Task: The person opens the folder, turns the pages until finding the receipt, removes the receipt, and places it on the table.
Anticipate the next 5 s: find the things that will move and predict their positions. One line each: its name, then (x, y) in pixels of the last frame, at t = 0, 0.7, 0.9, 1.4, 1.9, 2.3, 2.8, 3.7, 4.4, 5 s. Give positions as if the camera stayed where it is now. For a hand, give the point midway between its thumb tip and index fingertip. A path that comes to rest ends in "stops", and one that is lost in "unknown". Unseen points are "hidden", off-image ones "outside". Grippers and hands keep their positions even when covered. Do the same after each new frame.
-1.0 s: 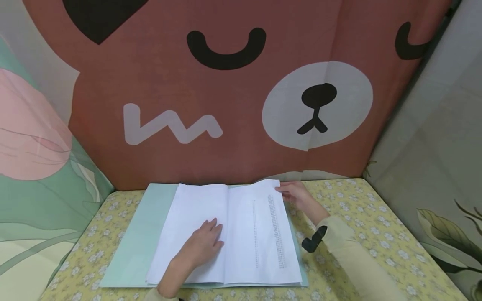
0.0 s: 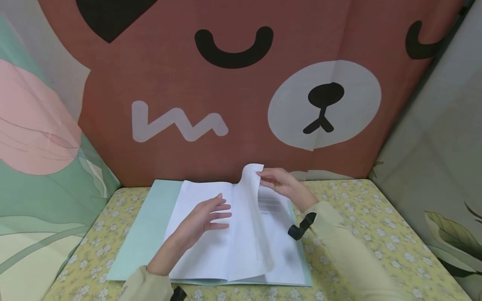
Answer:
white printed page: (249, 224) (222, 222) (219, 223) (212, 223) (204, 224) (201, 228) (200, 232) stops
left hand: (227, 199) (221, 196) (218, 202) (205, 206) (191, 209) (183, 216) (177, 223) (187, 220) (207, 228) (204, 229)
right hand: (261, 172) (233, 169) (228, 170) (226, 168) (242, 173) (260, 181) (277, 188) (279, 194) (274, 196) (275, 197)

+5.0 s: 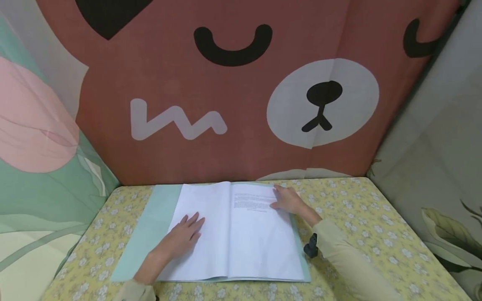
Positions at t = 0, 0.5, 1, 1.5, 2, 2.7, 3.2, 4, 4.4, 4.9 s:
white printed page: (263, 231) (263, 231) (262, 231) (263, 227) (262, 226) (262, 226) (257, 222) (241, 218) (235, 220) (220, 222)
left hand: (203, 227) (203, 227) (203, 227) (204, 227) (204, 227) (207, 221) (235, 203) (241, 205) (231, 207) (207, 205)
right hand: (274, 195) (277, 196) (275, 194) (286, 182) (280, 183) (272, 181) (267, 177) (250, 172) (249, 171) (258, 167)

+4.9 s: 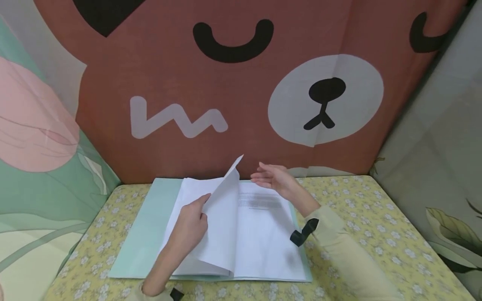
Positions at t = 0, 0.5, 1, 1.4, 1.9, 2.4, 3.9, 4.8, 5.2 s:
white printed page: (221, 222) (207, 224) (205, 226) (203, 227) (199, 226) stops
white printed page: (266, 230) (266, 230) (266, 230) (266, 230) (266, 230) (266, 230) (264, 226) (260, 226) (255, 223)
left hand: (207, 204) (187, 217) unknown
right hand: (260, 166) (265, 171) (270, 174) (274, 177) (279, 190) (280, 194) (285, 183) (277, 182) (274, 178)

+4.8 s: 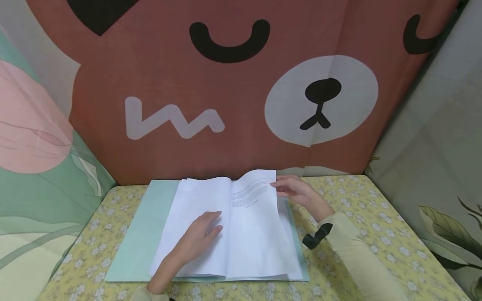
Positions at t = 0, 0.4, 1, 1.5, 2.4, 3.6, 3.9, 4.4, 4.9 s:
white printed page: (258, 226) (253, 223) (244, 221) (235, 219) (227, 222) (205, 226) (203, 227) (200, 229) (198, 229)
left hand: (223, 220) (224, 211) (227, 206) (228, 202) (224, 212) (179, 220) (179, 219) (202, 227) (210, 241)
right hand: (274, 181) (271, 178) (259, 174) (250, 172) (239, 178) (261, 190) (262, 193) (262, 196) (260, 208)

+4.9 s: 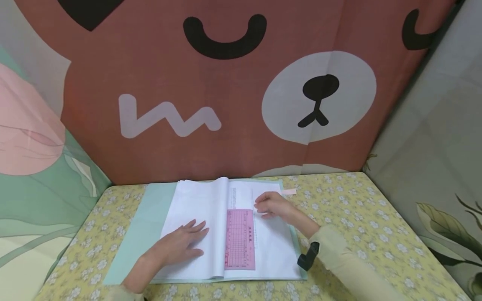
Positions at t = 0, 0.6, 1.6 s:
pink receipt: (240, 239) (236, 238) (278, 221)
right hand: (258, 207) (252, 208) (280, 196)

